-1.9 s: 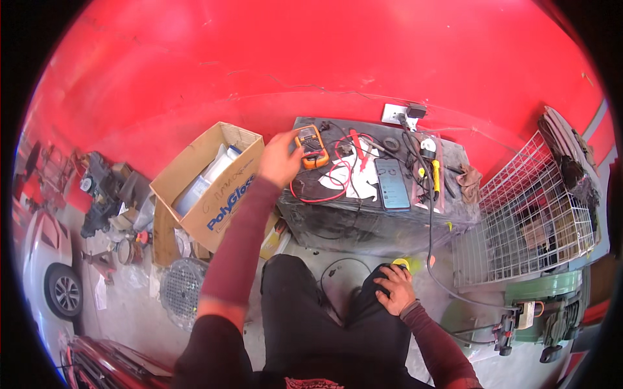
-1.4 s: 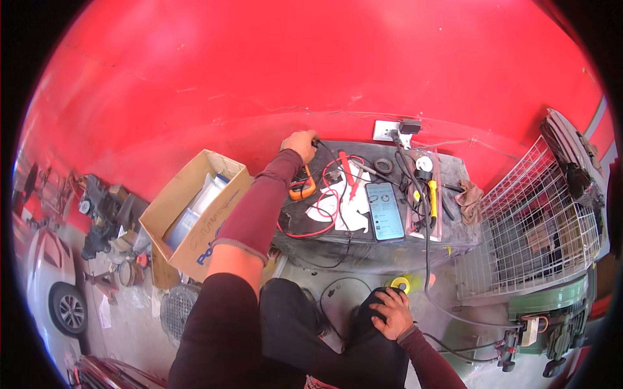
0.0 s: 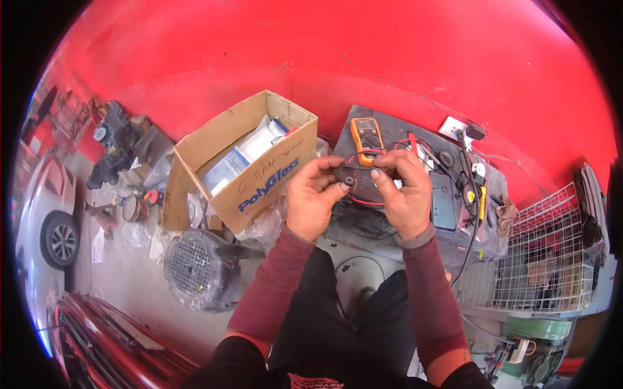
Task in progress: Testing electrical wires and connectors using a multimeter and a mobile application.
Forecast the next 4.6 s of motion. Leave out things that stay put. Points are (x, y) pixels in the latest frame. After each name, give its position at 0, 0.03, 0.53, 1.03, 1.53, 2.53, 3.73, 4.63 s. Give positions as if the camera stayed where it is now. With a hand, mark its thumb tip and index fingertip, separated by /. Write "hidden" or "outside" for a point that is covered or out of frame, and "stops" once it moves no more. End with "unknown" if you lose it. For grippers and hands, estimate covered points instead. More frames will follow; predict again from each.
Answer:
black sensor cable with connector: (358, 169) (357, 169) (365, 175) (405, 196) (440, 216) (449, 227) (429, 233) (421, 248)
left hand: (348, 184)/(341, 160) (347, 184)/(341, 161) (355, 188)/(360, 171) (359, 174)/(374, 169) (393, 154)/(403, 145) (369, 78)/(380, 76) (286, 87)/(297, 77) (298, 94)/(307, 90)
right hand: (376, 172)/(377, 161) (375, 174)/(377, 163) (379, 176)/(378, 171) (408, 196)/(398, 198) (443, 221)/(424, 217) unknown

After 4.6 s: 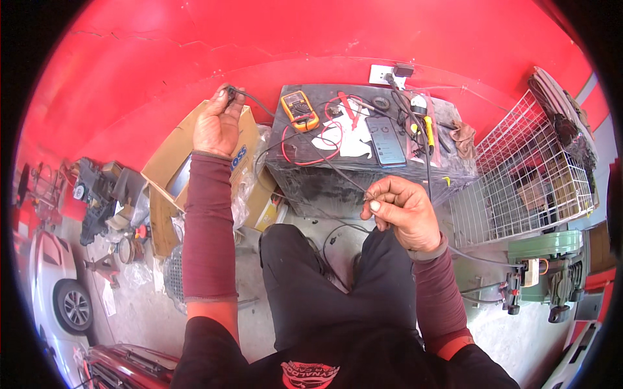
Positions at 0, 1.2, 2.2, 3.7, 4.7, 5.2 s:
black sensor cable with connector: (346, 177) (312, 263) (326, 261) (329, 255) (357, 254) (362, 265)
left hand: (218, 93)/(226, 87) (307, 273)/(304, 258) (331, 269)/(329, 257) (325, 271)/(322, 266) (352, 275)/(351, 272) (356, 283)/(353, 280)
right hand: (375, 205)/(370, 197) (333, 260)/(319, 241) (345, 259)/(331, 241) (353, 227)/(343, 223) (376, 245)/(365, 234) (368, 238)/(358, 229)

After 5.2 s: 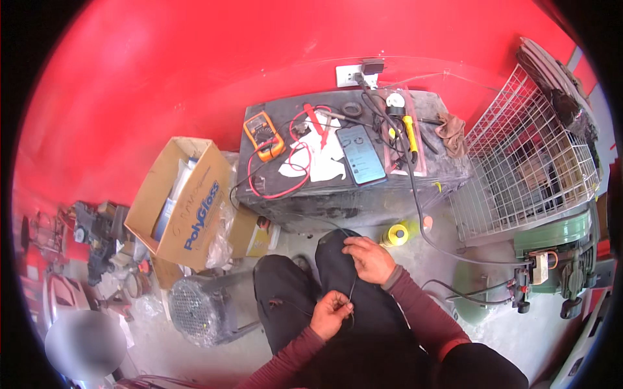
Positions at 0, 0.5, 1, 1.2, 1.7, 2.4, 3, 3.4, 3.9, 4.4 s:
black sensor cable with connector: (352, 290) (354, 282) (351, 276) (351, 282) (348, 295) (344, 300) stops
red multimeter probe with lead: (325, 134) (325, 134) (325, 134) (325, 134) (325, 134) (327, 130) (313, 120) (285, 99) (309, 107) (295, 204)
black multimeter probe with lead: (337, 116) (337, 116) (337, 116) (337, 116) (339, 109) (347, 84) (325, 114) (311, 97) (303, 71) (305, 192)
left hand: (352, 304)/(348, 302) (350, 300)/(346, 297) (347, 299)/(345, 292) (348, 298)/(345, 291) (345, 304)/(340, 289) (287, 267)/(281, 255) (293, 279)/(288, 268) (293, 282)/(288, 271) (285, 271)/(280, 260) (297, 254)/(298, 236)
right hand: (359, 258)/(346, 250) (379, 214)/(372, 201) (353, 172)/(345, 161) (360, 122)/(357, 118) (359, 109)/(358, 106) (325, 100)/(319, 97) (330, 129)/(322, 126) (302, 93)/(294, 89) (311, 91)/(299, 85) (290, 209)/(290, 210)

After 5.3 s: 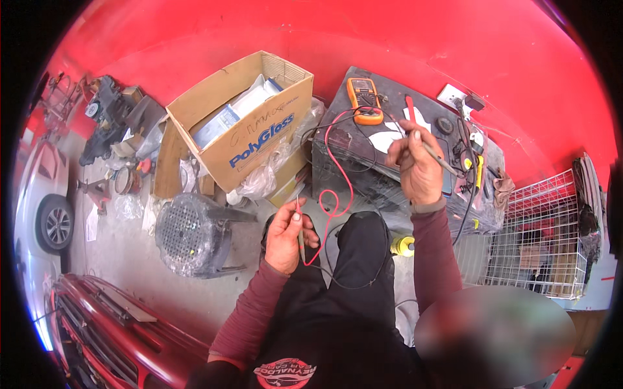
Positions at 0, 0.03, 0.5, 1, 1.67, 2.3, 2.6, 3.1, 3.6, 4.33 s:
red multimeter probe with lead: (301, 233) (301, 233) (302, 239) (299, 235) (319, 234) (325, 232) (327, 237) (315, 229) (316, 227) (321, 229)
black multimeter probe with lead: (431, 152) (434, 147) (374, 93) (377, 123) (379, 186) (374, 193) (373, 194) (389, 97) (392, 95) (362, 191)
left hand: (298, 214)/(303, 201) (297, 215)/(302, 203) (296, 221)/(302, 210) (291, 218)/(297, 205) (319, 215)/(323, 196) (329, 213)/(333, 196) (328, 219)/(331, 201) (311, 211)/(313, 191) (309, 208)/(311, 189) (319, 213)/(321, 194)
right hand: (416, 133)/(400, 125) (416, 125)/(403, 116) (369, 96)/(370, 87) (355, 80)/(365, 79) (366, 178)/(350, 175) (353, 193)/(344, 189) (354, 194)/(346, 191) (381, 87)/(381, 83) (382, 84)/(381, 76) (351, 185)/(339, 184)

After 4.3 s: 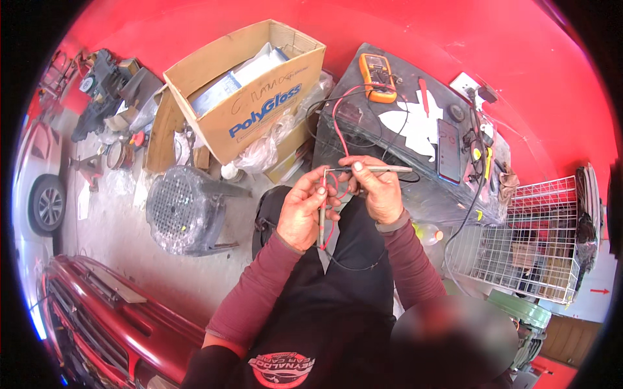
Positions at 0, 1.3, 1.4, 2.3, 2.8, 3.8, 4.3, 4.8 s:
red multimeter probe with lead: (323, 207) (322, 206) (321, 208) (329, 211) (344, 234) (244, 201) (262, 203) (318, 194)
black multimeter probe with lead: (372, 169) (373, 179) (374, 180) (408, 209) (402, 241) (408, 245) (396, 236) (359, 210)
left hand: (323, 190)/(326, 170) (322, 188)/(325, 169) (322, 188)/(326, 169) (328, 212)/(336, 198) (354, 241)/(360, 236) (220, 190)/(224, 184) (240, 202)/(245, 195) (242, 193)/(249, 178)
right hand: (361, 161)/(347, 159) (356, 174)/(347, 167) (356, 175)/(347, 168) (392, 221)/(389, 228) (409, 228)/(385, 243) (392, 259)/(390, 249) (382, 236)/(374, 230) (329, 208)/(326, 194)

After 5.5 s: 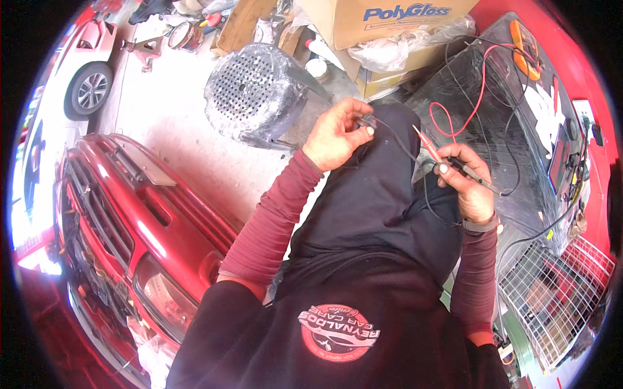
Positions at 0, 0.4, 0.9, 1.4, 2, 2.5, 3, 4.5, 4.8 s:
black sensor cable with connector: (413, 159) (412, 144) (416, 146) (419, 147) (422, 143) (423, 159) (421, 161) (433, 147) (436, 148)
red multimeter probe with lead: (431, 150) (430, 166) (433, 169) (433, 171) (433, 171) (433, 171) (433, 170) (435, 170) hidden
black multimeter probe with lead: (469, 173) (459, 183) (460, 184) (461, 185) (461, 187) (461, 187) (462, 187) (463, 186) hidden
left hand: (375, 133)/(374, 115) (391, 145)/(393, 118) (394, 158)/(398, 128) (388, 153)/(397, 125) (395, 155)/(403, 125) (411, 152)/(408, 128) (410, 152)/(405, 132) (404, 156)/(417, 145) (406, 157)/(417, 146)
right hand: (443, 168)/(441, 154) (436, 179)/(434, 168) (438, 182)/(437, 170) (438, 184)/(438, 171) stops

